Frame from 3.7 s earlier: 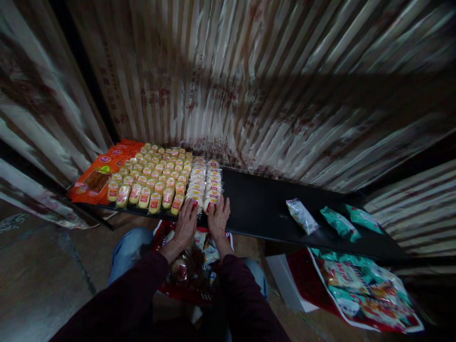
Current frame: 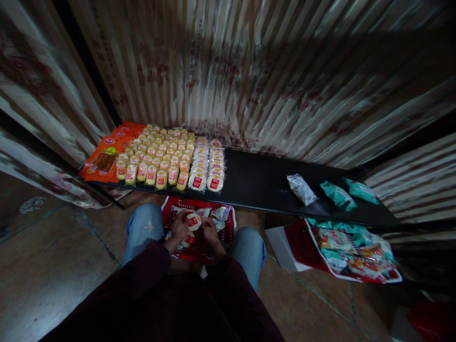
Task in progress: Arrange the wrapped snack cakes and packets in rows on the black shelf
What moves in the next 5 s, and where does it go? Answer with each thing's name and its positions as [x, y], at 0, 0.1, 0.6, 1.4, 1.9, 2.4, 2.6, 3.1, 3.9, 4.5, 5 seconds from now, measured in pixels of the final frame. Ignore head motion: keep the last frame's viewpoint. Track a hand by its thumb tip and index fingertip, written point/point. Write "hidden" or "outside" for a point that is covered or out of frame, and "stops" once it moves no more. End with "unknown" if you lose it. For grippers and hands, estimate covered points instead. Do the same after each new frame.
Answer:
round white wrapped cake with red label: [193, 221] [193, 223] [197, 222] [201, 223] [202, 223] [200, 220] [196, 218] [196, 222] [203, 216] [206, 230] [210, 229]

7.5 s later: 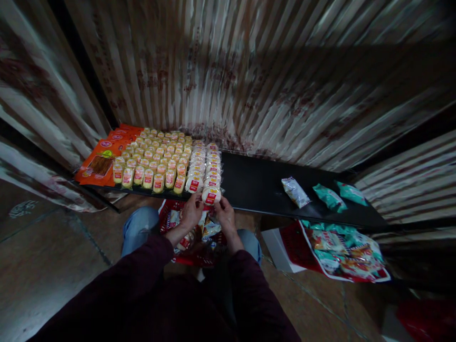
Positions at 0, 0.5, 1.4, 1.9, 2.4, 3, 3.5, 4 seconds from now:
round white wrapped cake with red label: [211, 196] [211, 190] [213, 195] [222, 193] [233, 184] [239, 162] [233, 155] [229, 153]
left hand: [200, 202]/[203, 196] [198, 197]/[204, 191] [201, 201]/[207, 196] [209, 200]/[214, 194] [224, 192]/[228, 183] [241, 165]/[239, 162] [238, 157]/[238, 158] [237, 156]/[238, 157]
right hand: [215, 200]/[214, 195] [217, 195]/[215, 191] [220, 197]/[217, 194] [228, 196]/[226, 193] [239, 188]/[236, 186] [244, 164]/[242, 164] [237, 156]/[236, 157] [234, 155]/[234, 154]

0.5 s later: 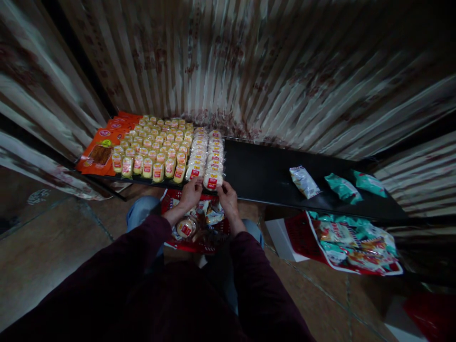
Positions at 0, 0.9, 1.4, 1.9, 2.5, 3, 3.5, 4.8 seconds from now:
round white wrapped cake with red label: [212, 181] [215, 185] [223, 183] [235, 174] [244, 150] [237, 143] [233, 141] [231, 137]
left hand: [199, 187]/[205, 181] [202, 191]/[208, 186] [210, 190]/[216, 184] [226, 182]/[230, 173] [245, 153]/[243, 151] [243, 145]/[243, 146] [241, 144]/[243, 145] [220, 144]/[216, 140]
right hand: [218, 185]/[217, 181] [221, 187]/[218, 184] [229, 186]/[228, 183] [242, 178]/[239, 176] [248, 152]/[247, 152] [241, 145]/[241, 145] [238, 144]/[239, 142] [228, 139]/[225, 140]

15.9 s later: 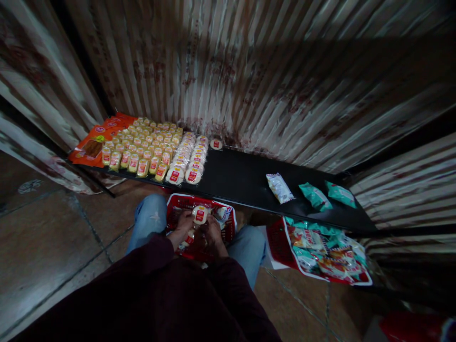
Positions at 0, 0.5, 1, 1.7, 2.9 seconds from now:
round white wrapped cake with red label: [200, 215] [201, 211] [202, 209] [198, 213] [208, 210]
left hand: [196, 216]/[193, 213] [195, 214]/[195, 208] [203, 212]/[204, 212] [197, 216]/[197, 214] [206, 219]/[206, 210]

